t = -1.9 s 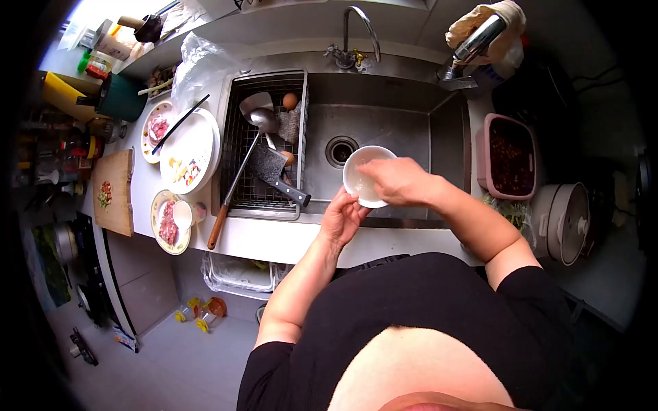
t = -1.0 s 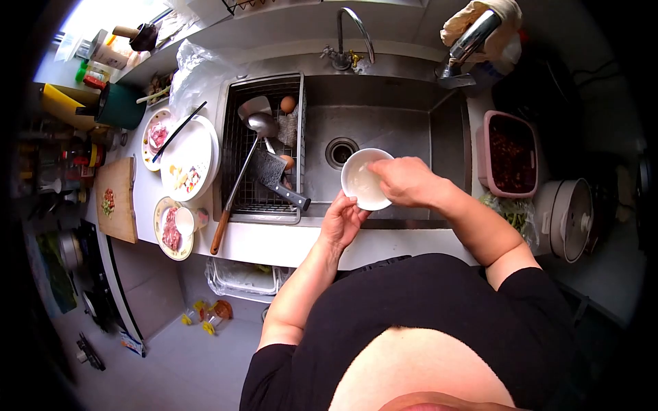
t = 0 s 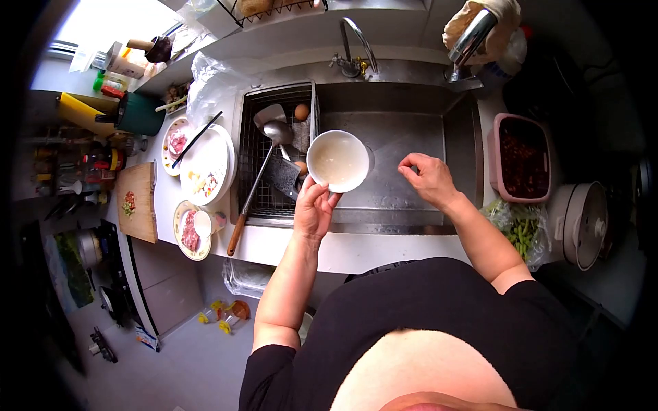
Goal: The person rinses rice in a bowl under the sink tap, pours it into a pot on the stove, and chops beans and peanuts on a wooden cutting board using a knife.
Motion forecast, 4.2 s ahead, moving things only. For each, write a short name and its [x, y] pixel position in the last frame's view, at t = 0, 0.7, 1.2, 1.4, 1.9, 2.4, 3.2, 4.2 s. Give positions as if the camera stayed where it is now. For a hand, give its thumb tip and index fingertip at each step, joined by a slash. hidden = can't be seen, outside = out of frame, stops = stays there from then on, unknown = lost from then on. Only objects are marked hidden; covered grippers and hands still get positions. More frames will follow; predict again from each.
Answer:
small white bowl: [338, 161] [322, 148] [323, 145] [327, 141] [336, 132] [366, 116] [363, 123] [362, 133]
left hand: [325, 184]/[324, 165] [309, 169]/[306, 152] [314, 167]/[305, 147] unknown
right hand: [404, 168]/[406, 168] [408, 167]/[411, 167] [409, 166]/[414, 166] [409, 165]/[416, 167] [403, 118]/[411, 122] [358, 61]/[368, 63] [364, 61]/[368, 71] [355, 58]/[369, 81]

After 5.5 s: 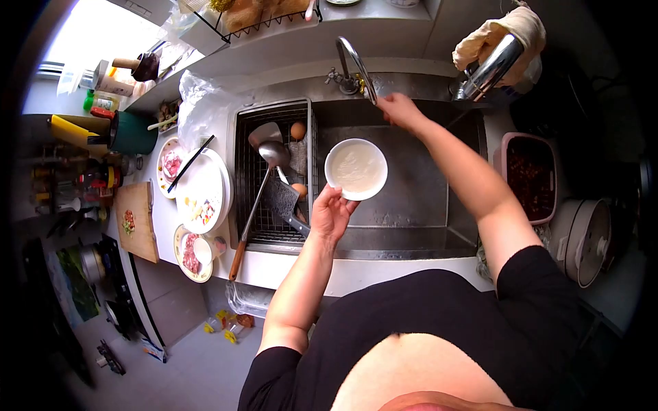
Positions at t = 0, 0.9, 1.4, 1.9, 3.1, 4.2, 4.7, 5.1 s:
small white bowl: [356, 170] [311, 179] [321, 174] [325, 171] [309, 261] [187, 382] [138, 336] [101, 311]
left hand: [337, 188]/[345, 174] [298, 203]/[299, 186] [307, 197]/[304, 177] [312, 195]/[305, 174] [289, 291]/[306, 267] [196, 394]/[192, 383] [142, 349]/[143, 339] [104, 320]/[105, 313]
right hand: [371, 99]/[381, 110] [404, 202]/[406, 206] [409, 204]/[411, 207] [408, 204]/[410, 207] [402, 211]/[404, 204] [202, 349]/[203, 348] [144, 301]/[144, 299] [127, 279]/[126, 278]

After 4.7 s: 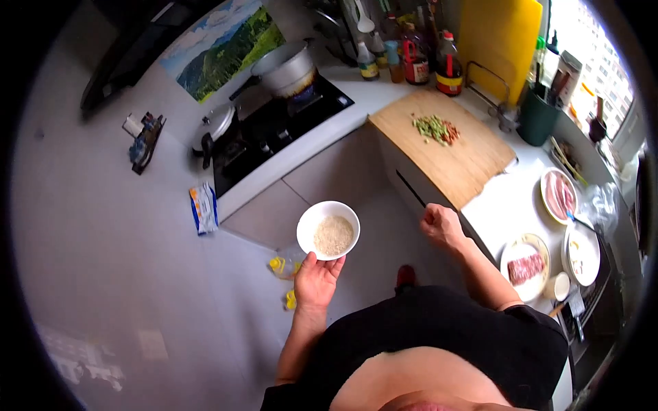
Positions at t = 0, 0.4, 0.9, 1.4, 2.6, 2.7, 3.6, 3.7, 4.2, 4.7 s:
small white bowl: [328, 230] [270, 102] [262, 49] [278, 56] [284, 58] [283, 57] [280, 47] [279, 44] [273, 46] [332, 27]
left hand: [309, 253]/[321, 239] [257, 119]/[267, 117] [257, 54]/[258, 58] [279, 68]/[274, 61] [275, 64]/[282, 65] [274, 63]/[281, 65] [280, 57]/[277, 49] [279, 54]/[275, 45] [264, 46]/[262, 49] [316, 22]/[324, 30]
right hand: [425, 223]/[430, 222] [399, 161]/[402, 160] [359, 105]/[362, 104] [349, 85]/[353, 84] [371, 75]/[375, 74] [371, 75]/[376, 75] [368, 80]/[373, 79] [367, 80]/[372, 80] [363, 93]/[365, 91] [380, 110]/[384, 109]

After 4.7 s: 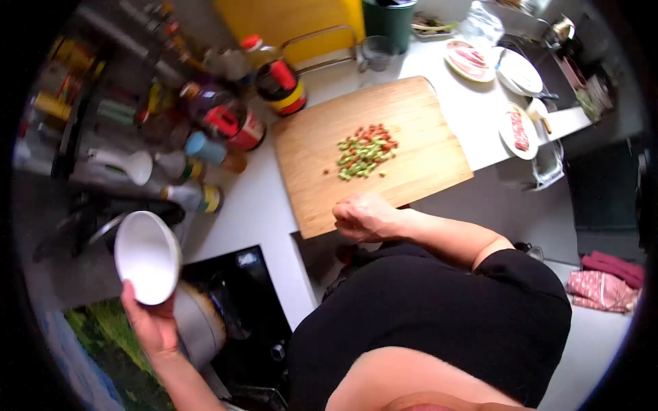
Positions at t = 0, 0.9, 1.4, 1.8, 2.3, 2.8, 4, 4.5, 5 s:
small white bowl: [147, 257] [421, 85] stops
black-handled cleaver: hidden [548, 90] [548, 90] [549, 90] [545, 87] [579, 103] [558, 69] stops
left hand: [122, 281]/[138, 264] [406, 85]/[405, 89] [408, 82]/[405, 88] [445, 124]/[440, 128] [516, 157]/[512, 158] [574, 140]/[571, 138] [562, 69]/[562, 72] [555, 73]/[553, 72] [556, 74]/[554, 74]
right hand: [344, 228]/[348, 221] [561, 122]/[565, 133] [565, 147]/[570, 157] [555, 99]/[555, 93] [556, 93]/[555, 93] [587, 129]/[589, 126] [558, 48]/[556, 48] stops

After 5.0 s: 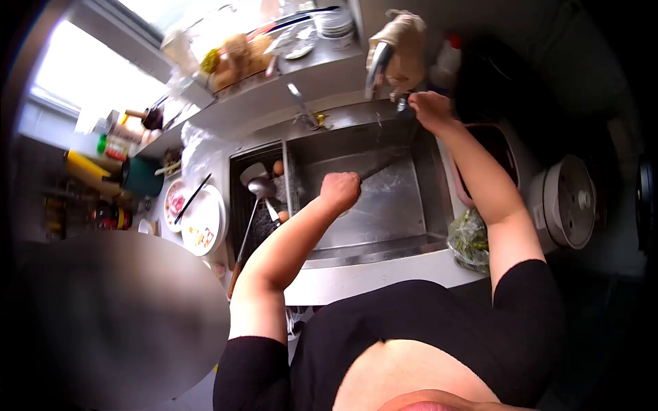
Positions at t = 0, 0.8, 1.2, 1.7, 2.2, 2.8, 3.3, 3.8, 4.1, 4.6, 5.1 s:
black-handled cleaver: [372, 172] [312, 250] [265, 268] [136, 287] [129, 279] [116, 272] [115, 271] stops
left hand: [355, 189]/[349, 189] [325, 286]/[311, 271] [211, 361]/[200, 352] [148, 365]/[145, 362] [137, 326]/[136, 323] [128, 259]/[131, 257] [119, 267]/[122, 263] [127, 271]/[127, 269] stops
right hand: [414, 104]/[414, 104] [315, 268]/[308, 272] [280, 283]/[285, 285] [147, 303]/[148, 298] [134, 277]/[138, 273] [131, 279]/[134, 278] [134, 284]/[134, 280] [136, 279]/[136, 274] stops

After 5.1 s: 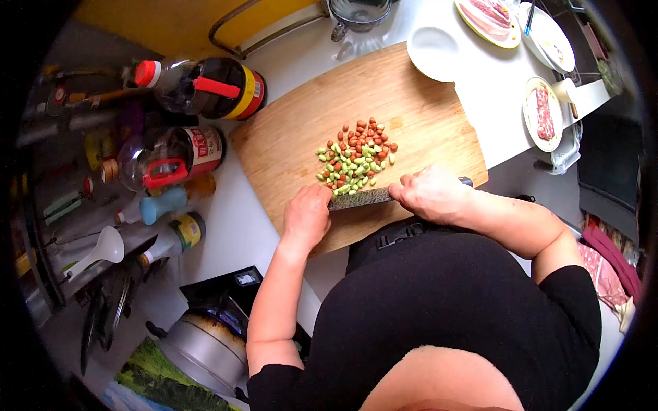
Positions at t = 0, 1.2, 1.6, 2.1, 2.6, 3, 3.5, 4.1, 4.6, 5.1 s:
black-handled cleaver: [366, 197] [371, 190] [367, 189] [376, 187] [363, 184] [371, 180] [370, 179] [364, 177] [380, 177] [382, 189]
left hand: [320, 213]/[324, 204] [331, 199]/[330, 199] [320, 197]/[322, 192] [331, 197]/[331, 197] [319, 195]/[320, 189] [328, 186]/[327, 188] [326, 190]/[327, 188] [320, 190]/[324, 179] [340, 190]/[339, 191] [341, 212]/[341, 206]
right hand: [409, 197]/[407, 190] [409, 190]/[406, 184] [404, 193]/[402, 186] [412, 187]/[411, 180] [399, 183]/[396, 177] [409, 183]/[406, 177] [409, 182]/[408, 177] [400, 177]/[401, 173] [412, 178]/[411, 170] [418, 181]/[412, 175]

